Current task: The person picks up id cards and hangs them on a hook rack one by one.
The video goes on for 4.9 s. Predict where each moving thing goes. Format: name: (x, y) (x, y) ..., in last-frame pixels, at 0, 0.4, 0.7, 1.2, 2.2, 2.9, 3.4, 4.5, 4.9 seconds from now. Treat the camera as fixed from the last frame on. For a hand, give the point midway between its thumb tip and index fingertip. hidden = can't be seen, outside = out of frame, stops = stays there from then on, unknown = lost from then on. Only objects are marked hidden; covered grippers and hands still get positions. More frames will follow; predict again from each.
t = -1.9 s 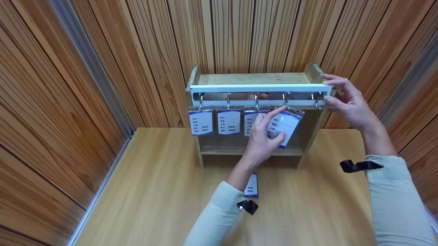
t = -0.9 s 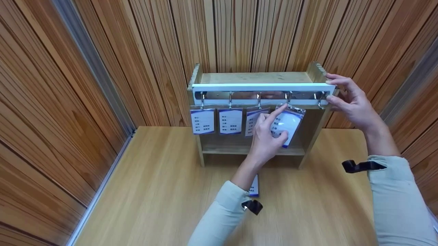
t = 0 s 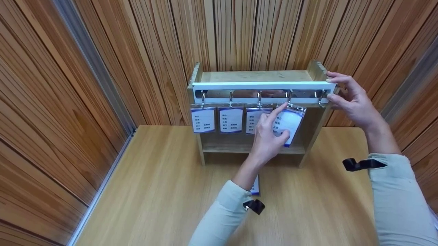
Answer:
left hand: (291, 117) (290, 117) (288, 119) (285, 123) (281, 136) (271, 149) (261, 159) (261, 174) (260, 178)

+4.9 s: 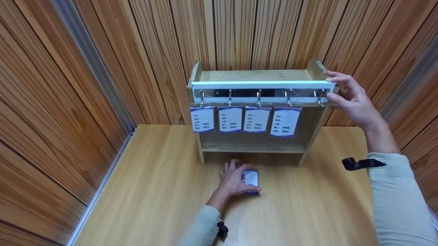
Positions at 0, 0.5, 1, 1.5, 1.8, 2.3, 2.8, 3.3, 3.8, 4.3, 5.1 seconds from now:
white and blue ID card in clear holder: (250, 180) (250, 180) (250, 179) (252, 178) (253, 178) (255, 178) (256, 176) (263, 175) (269, 173) (274, 171) (286, 161)
left hand: (259, 177) (259, 180) (258, 182) (259, 184) (259, 183) (259, 182) (260, 178) (264, 176) (270, 172) (275, 169) (288, 159)

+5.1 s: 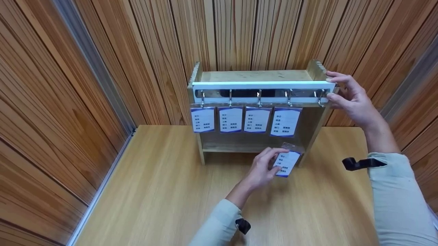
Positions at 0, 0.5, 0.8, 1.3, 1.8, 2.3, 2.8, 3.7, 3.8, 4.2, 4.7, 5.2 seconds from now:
white and blue ID card in clear holder: (286, 161) (294, 153) (300, 149) (308, 144) (314, 135) (317, 127) (316, 124) (315, 124) stops
left hand: (289, 160) (297, 152) (302, 148) (310, 142) (316, 131) (318, 122) (318, 120) (316, 118) (315, 119) (311, 130) (311, 134) (307, 139)

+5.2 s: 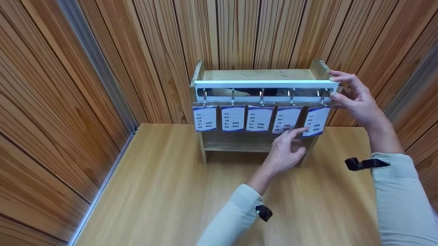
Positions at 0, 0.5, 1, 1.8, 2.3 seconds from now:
left hand: (309, 139) (304, 153) (291, 163) (266, 169) (248, 167)

